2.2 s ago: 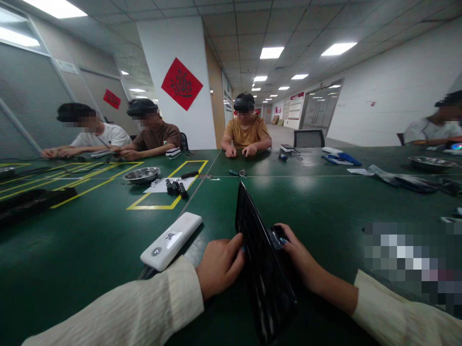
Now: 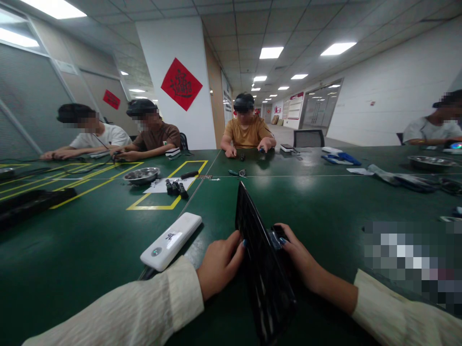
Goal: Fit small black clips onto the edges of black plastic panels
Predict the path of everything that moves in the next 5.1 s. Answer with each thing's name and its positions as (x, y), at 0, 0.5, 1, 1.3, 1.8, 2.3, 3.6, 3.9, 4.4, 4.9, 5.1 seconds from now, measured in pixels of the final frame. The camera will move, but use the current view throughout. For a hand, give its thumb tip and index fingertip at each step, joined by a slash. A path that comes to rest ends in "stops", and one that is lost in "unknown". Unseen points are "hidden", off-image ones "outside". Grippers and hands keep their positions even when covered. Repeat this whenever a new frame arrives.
left hand: (245, 243)/(245, 250) (245, 244)/(246, 249) (245, 247)/(244, 254) (245, 249)/(244, 255) (244, 243)/(244, 253) (244, 248)/(244, 253) (245, 246)/(244, 257) (247, 247)/(241, 266) (246, 246)/(243, 259) stops

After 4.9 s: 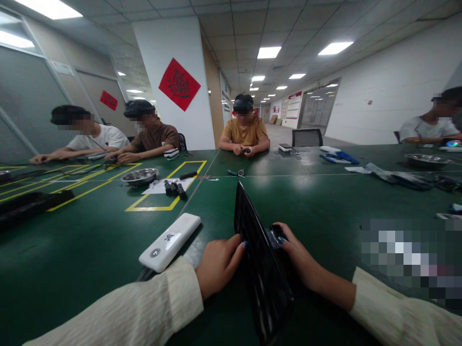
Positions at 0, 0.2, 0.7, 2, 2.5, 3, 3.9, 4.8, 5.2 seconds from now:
left hand: (245, 245)/(243, 256) (244, 245)/(242, 257) (244, 247)/(240, 265) (243, 246)/(242, 257) (245, 246)/(240, 263) (244, 245)/(243, 252) (243, 245)/(241, 256) (244, 250)/(241, 260) (244, 247)/(239, 265)

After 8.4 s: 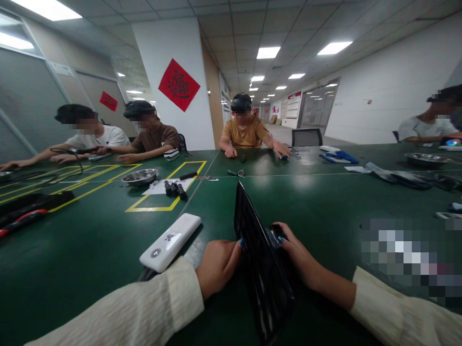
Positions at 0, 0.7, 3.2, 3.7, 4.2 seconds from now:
glossy black plastic panel: (262, 259) (261, 260) (238, 266) (240, 269) (238, 259)
black plastic clip bracket: (277, 235) (277, 235) (265, 235) (264, 237) (273, 220)
right hand: (276, 237)/(269, 229) (276, 237)/(270, 230) (264, 250)/(266, 215) (265, 252)/(263, 219) (273, 231)/(274, 203)

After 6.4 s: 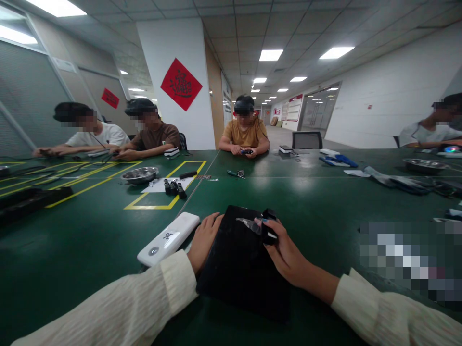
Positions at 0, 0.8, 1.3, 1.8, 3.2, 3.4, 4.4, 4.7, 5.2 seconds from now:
glossy black plastic panel: (243, 261) (243, 262) (258, 260) (263, 255) (258, 246) (257, 246) (242, 252) stops
black plastic clip bracket: (268, 230) (264, 232) (285, 227) (289, 229) (279, 238) (279, 239) (272, 242) stops
right hand: (268, 245)/(264, 225) (264, 243)/(256, 226) (286, 236)/(289, 221) (284, 233)/(291, 220) (271, 243)/(275, 220) (273, 242)/(275, 219) (271, 252)/(274, 223) stops

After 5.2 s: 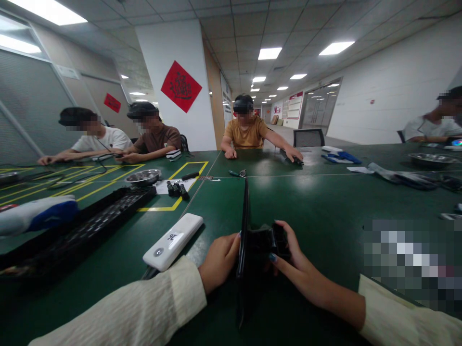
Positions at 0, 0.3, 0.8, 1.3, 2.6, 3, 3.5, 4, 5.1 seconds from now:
glossy black plastic panel: (243, 252) (248, 252) (251, 252) stops

